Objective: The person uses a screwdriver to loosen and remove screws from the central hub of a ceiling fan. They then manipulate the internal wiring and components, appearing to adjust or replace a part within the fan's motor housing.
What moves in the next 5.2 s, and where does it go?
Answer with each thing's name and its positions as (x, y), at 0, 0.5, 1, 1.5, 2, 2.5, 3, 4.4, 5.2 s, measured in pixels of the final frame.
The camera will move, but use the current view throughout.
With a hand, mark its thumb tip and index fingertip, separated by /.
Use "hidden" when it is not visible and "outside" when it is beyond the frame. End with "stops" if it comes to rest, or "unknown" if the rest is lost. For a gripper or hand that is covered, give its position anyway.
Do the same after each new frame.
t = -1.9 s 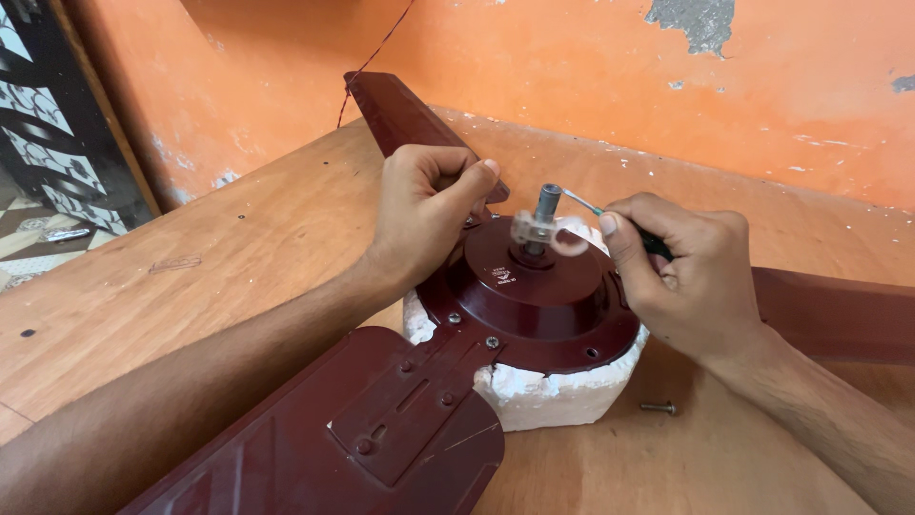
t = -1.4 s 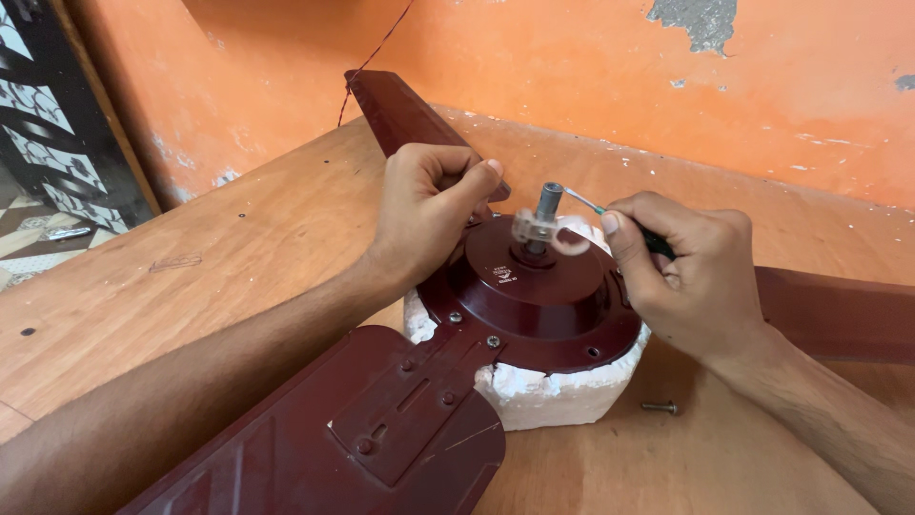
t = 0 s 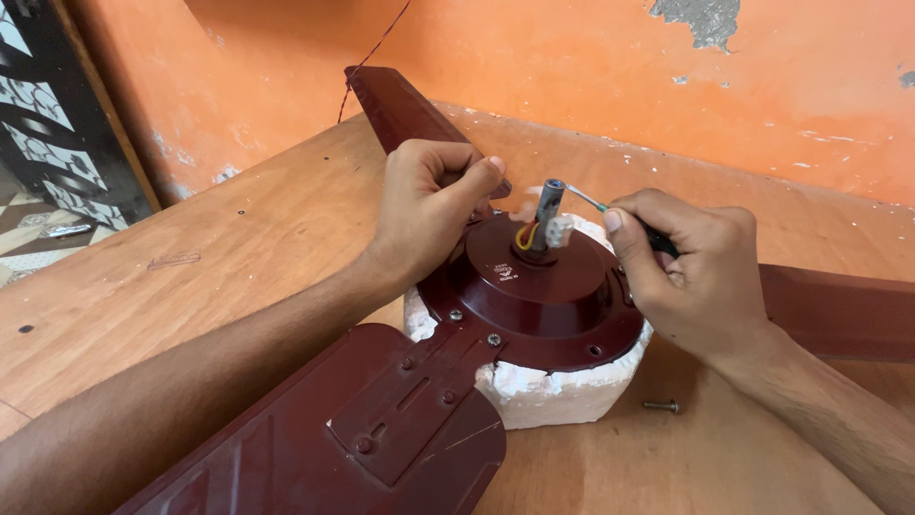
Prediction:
small screwdriver with dark green handle: (625, 222) (624, 222) (624, 222) (623, 222) (623, 221) (649, 207) (646, 209) (627, 217) (621, 236)
left hand: (495, 160)/(496, 196) (495, 161)/(492, 201) (496, 161)/(487, 204) (497, 162)/(491, 203) (499, 167)/(489, 205) (545, 221)/(514, 216) (527, 186)/(541, 181) (501, 142)/(464, 223) (507, 148)/(467, 224)
right hand: (616, 215)/(608, 227) (615, 216)/(607, 228) (613, 215)/(608, 227) (614, 216)/(606, 227) (615, 214)/(609, 229) (638, 197)/(636, 218) (634, 199)/(634, 216) (620, 210)/(612, 224) (608, 225)/(599, 246)

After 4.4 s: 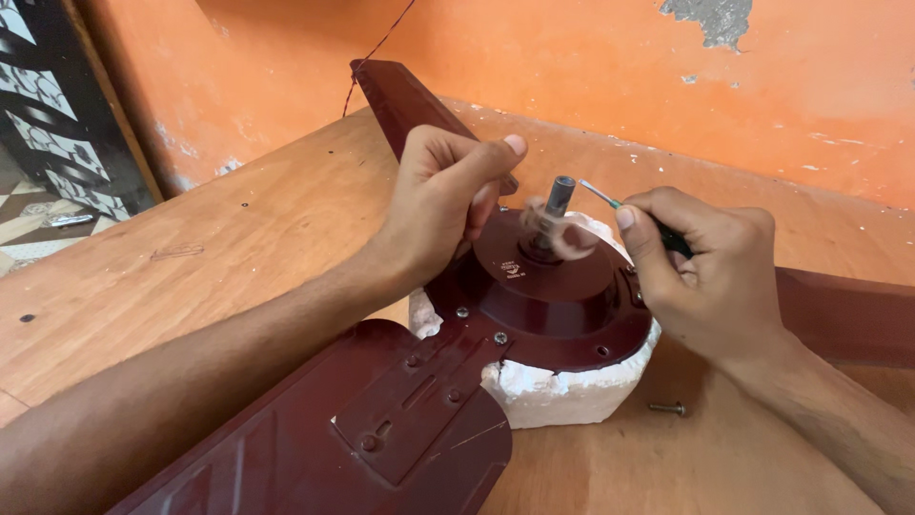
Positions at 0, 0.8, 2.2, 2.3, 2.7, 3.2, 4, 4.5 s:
small screwdriver with dark green handle: (638, 219) (630, 237) stops
right hand: (630, 212)/(621, 225) (618, 227)/(608, 247) (610, 224)/(598, 243) (611, 222)/(602, 250) (611, 223)/(602, 250) (610, 223)/(599, 247) (610, 224)/(599, 247) (611, 226)/(594, 240)

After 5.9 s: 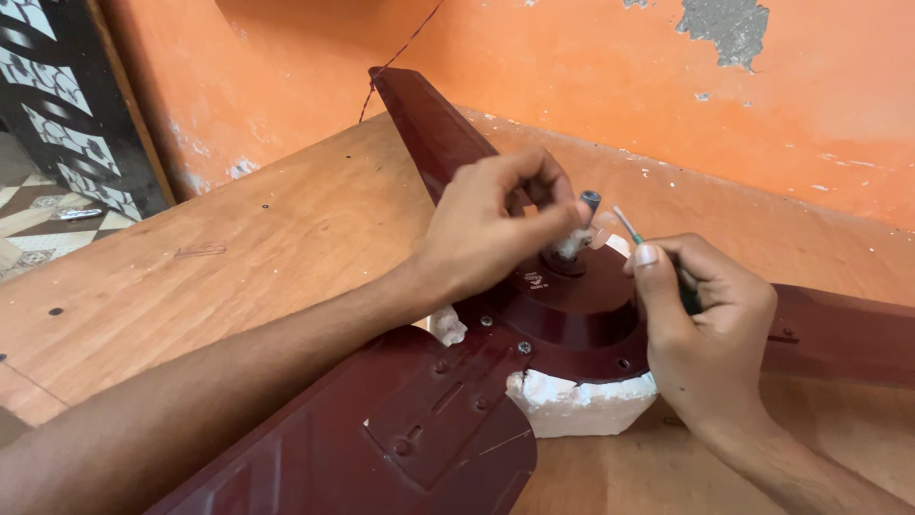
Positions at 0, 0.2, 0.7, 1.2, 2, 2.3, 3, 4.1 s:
left hand: (578, 209)/(558, 213) (592, 243)/(555, 222) (563, 226)/(556, 211) (535, 205)/(584, 220) (553, 173)/(553, 179) (590, 272)/(579, 202) (574, 263)/(565, 222) (547, 190)/(504, 234)
right hand: (646, 251)/(632, 273) (653, 251)/(637, 277) (659, 252)/(637, 277) (658, 252)/(638, 277) (665, 247)/(644, 275) (654, 253)/(636, 279) (648, 259)/(630, 283) (642, 252)/(633, 291)

